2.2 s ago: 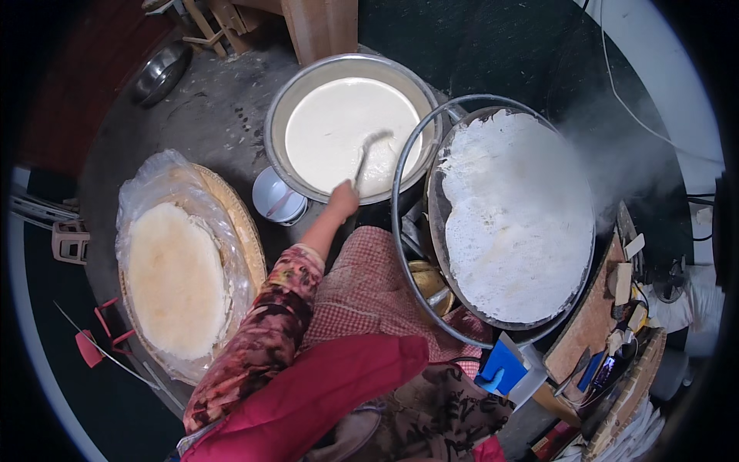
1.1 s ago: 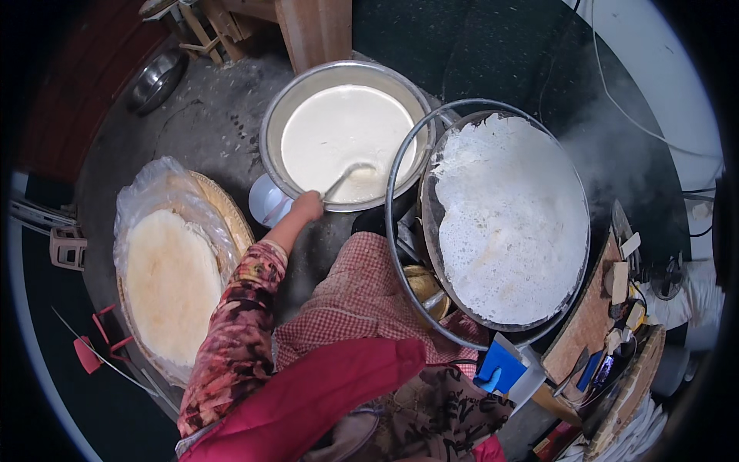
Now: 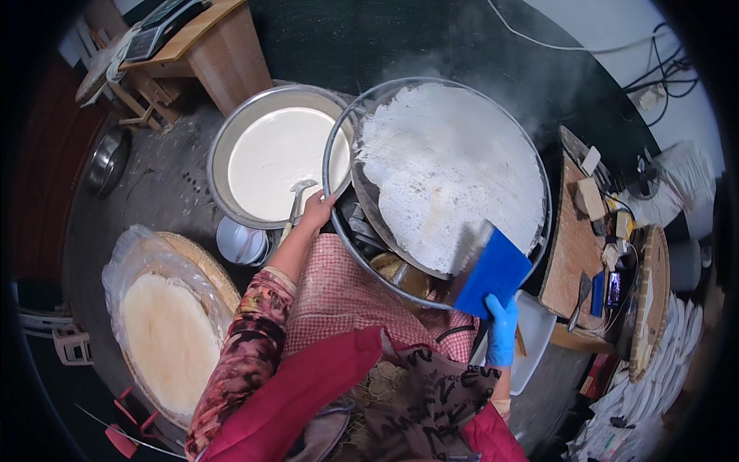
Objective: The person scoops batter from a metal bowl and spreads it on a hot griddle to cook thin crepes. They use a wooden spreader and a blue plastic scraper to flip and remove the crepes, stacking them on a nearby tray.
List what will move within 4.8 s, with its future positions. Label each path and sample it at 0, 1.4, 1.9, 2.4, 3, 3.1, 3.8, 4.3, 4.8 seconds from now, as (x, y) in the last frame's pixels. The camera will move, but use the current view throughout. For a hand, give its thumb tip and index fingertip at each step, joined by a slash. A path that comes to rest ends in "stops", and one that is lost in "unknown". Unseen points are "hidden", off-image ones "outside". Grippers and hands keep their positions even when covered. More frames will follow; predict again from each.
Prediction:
blue plastic scraper: (492, 271) (364, 210) (362, 189) (362, 171) (364, 156) (367, 154) (411, 143) (451, 138) (456, 176)
large thin cooked crepe: (450, 176) (451, 173) (453, 171) (459, 164) (463, 161) (465, 160) (481, 154) (499, 160) (480, 145)
left hand: (329, 197)/(331, 200) (379, 261)/(382, 270) (377, 265)/(381, 272) (374, 259)/(378, 265) (385, 275)/(389, 281) (380, 265)/(382, 270) (400, 304)/(400, 313) (390, 296)/(392, 301) (374, 248)/(373, 237)
right hand: (489, 298)/(494, 282) (391, 231)/(384, 214) (390, 210)/(383, 196) (386, 188)/(380, 175) (387, 171)/(383, 161) (388, 169)/(386, 160) (428, 148)/(433, 138) (467, 153)/(474, 144) (478, 187)/(484, 176)

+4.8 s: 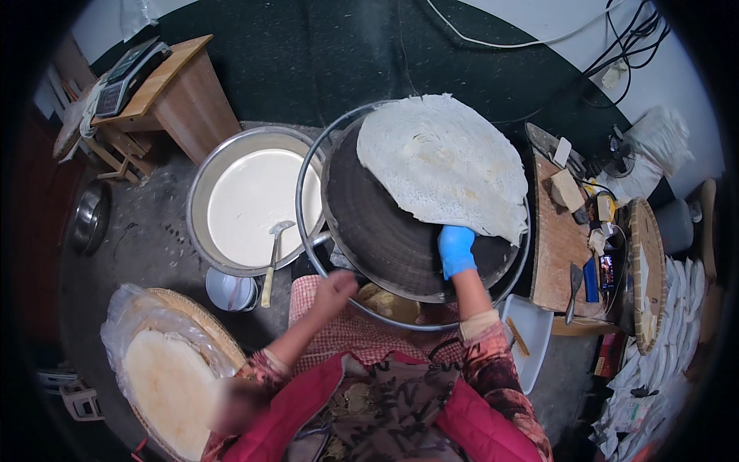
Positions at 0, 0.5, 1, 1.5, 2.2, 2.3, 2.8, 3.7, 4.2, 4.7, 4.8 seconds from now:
blue plastic scraper: (423, 203) (434, 247) (479, 283) (509, 262) (460, 202) (458, 205) (452, 222) (427, 232) (424, 235) (408, 249) (406, 252)
large thin cooked crepe: (445, 164) (424, 161) (410, 169) (286, 263) (189, 399) (200, 400) (199, 380) (218, 374) (218, 380) (214, 367) (214, 367)
left hand: (355, 285)/(353, 274) (373, 215)/(384, 195) (425, 201)/(430, 191) (160, 255)/(158, 232) (239, 405)/(238, 399) (241, 404)/(240, 398) (217, 398)/(218, 394) (261, 365)/(265, 360) (256, 408)/(255, 420) unknown
right hand: (447, 209)/(451, 197) (452, 266)/(448, 245) (488, 309)/(489, 290) (512, 281)/(516, 262) (473, 219)/(472, 199) (474, 223)/(470, 203) (471, 239)/(464, 220) (452, 244)/(444, 228) (449, 245)/(440, 230) (442, 258)/(432, 240) (443, 260)/(431, 242)

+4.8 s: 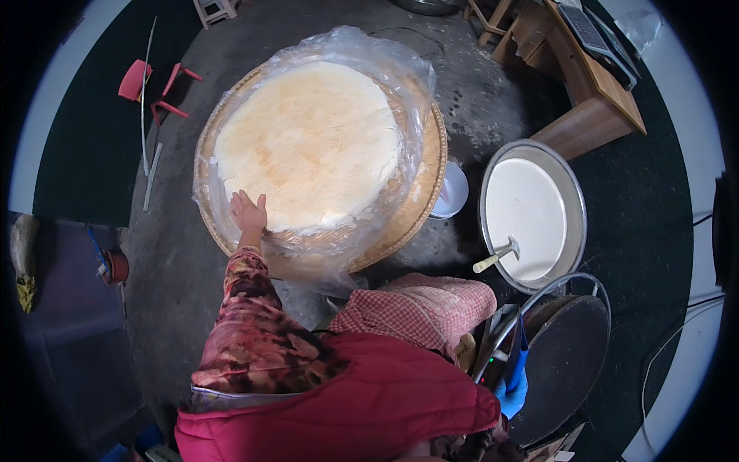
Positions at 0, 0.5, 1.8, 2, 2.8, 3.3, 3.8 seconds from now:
metal ladle with cream handle: (499, 254) (499, 254) (496, 242) (498, 243) (506, 259) (504, 260) (515, 251)
blue plastic scraper: (517, 348) (517, 373) outside outside stops
wooden T-shaped spreader with metal handle: (397, 451) (397, 451) (397, 451) (397, 451) (397, 451) outside outside
left hand: (261, 196)/(239, 190) (382, 183)/(365, 155) (455, 237)/(465, 223) (463, 233)/(472, 222) (483, 257)/(479, 252) (489, 257)/(484, 260) (494, 241)/(494, 251)
right hand: (501, 380)/(517, 365) (499, 394)/(513, 378) outside outside (391, 454)/(396, 458) (385, 460)/outside outside/(389, 461)

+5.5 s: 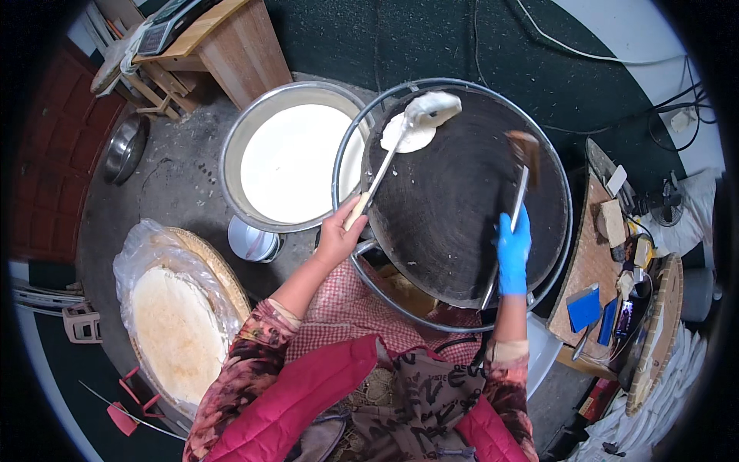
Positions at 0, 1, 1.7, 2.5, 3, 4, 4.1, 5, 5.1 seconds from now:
metal ladle with cream handle: (385, 165) (284, 207) stops
wooden T-shaped spreader with metal handle: (525, 162) (407, 175) (410, 196) (426, 209) (430, 211) (424, 208) (402, 182) (417, 196) (392, 181)
left hand: (361, 214)/(363, 196) (284, 237)/(277, 235) (362, 258)/(360, 267) (364, 262)/(366, 268) (347, 219)/(350, 229) (350, 228)/(352, 240) (347, 220)/(351, 231) (353, 235)/(356, 243) (350, 226)/(354, 235)
right hand: (507, 220)/(518, 208) (446, 229)/(442, 200) (451, 257)/(447, 225) (460, 268)/(461, 237) (460, 268)/(463, 237) (457, 268)/(460, 237) (440, 246)/(441, 217) (453, 258)/(456, 229) (434, 242)/(434, 213)

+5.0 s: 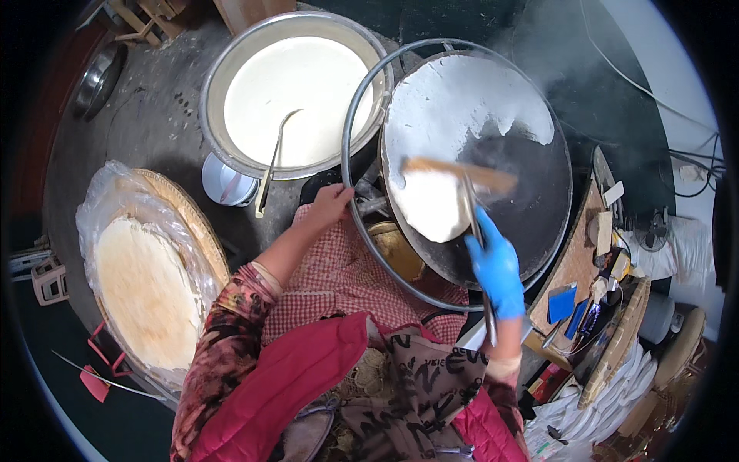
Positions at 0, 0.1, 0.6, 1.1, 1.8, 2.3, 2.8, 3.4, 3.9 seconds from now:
wooden T-shaped spreader with metal handle: (462, 176) (434, 150) (429, 158) (425, 160) (468, 201) (462, 193) (456, 170) (428, 152) (408, 131)
left hand: (352, 191)/(353, 199) (350, 181)/(353, 190) (363, 229)/(367, 236) (348, 179)/(352, 186) (353, 193)/(356, 204) (359, 229)/(363, 237) (349, 170)/(350, 184) (369, 238)/(371, 246) (346, 168)/(349, 182)
right hand: (470, 241)/(477, 210) (453, 220)/(458, 189) (449, 231)/(454, 200) (445, 230)/(450, 199) (475, 260)/(483, 229) (470, 255)/(477, 224) (464, 239)/(471, 208) (446, 220)/(452, 191) (450, 191)/(449, 163)

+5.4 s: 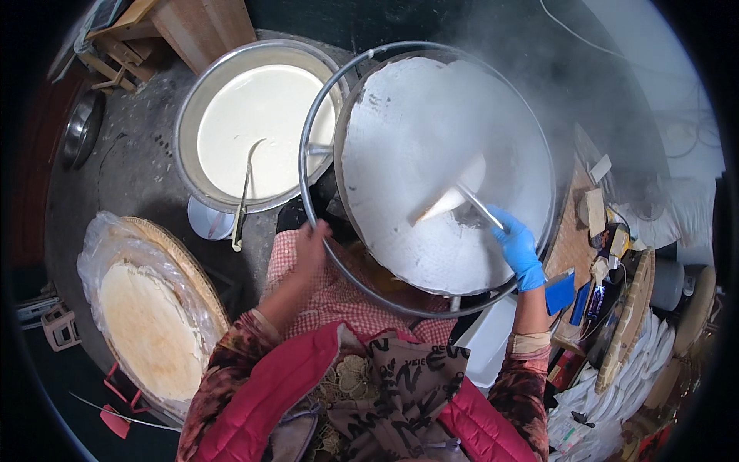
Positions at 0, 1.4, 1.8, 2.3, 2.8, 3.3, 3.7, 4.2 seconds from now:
wooden T-shaped spreader with metal handle: (453, 187) (434, 176) (458, 180) (444, 206) (466, 186) (339, 116) (403, 118) (457, 207)
left hand: (322, 224)/(328, 227) (331, 243)/(339, 245) (344, 263)/(350, 266) (324, 225)/(328, 229) (334, 246)/(338, 246) (324, 225)/(328, 223) (323, 221)/(324, 216) (386, 279)/(389, 268)
right hand: (495, 229)/(492, 210) (480, 218)/(479, 204) (497, 217)/(496, 203) (450, 271)/(458, 249) (478, 257)/(485, 238) (402, 153)/(398, 145) (445, 175)/(443, 162) (466, 266)/(471, 252)

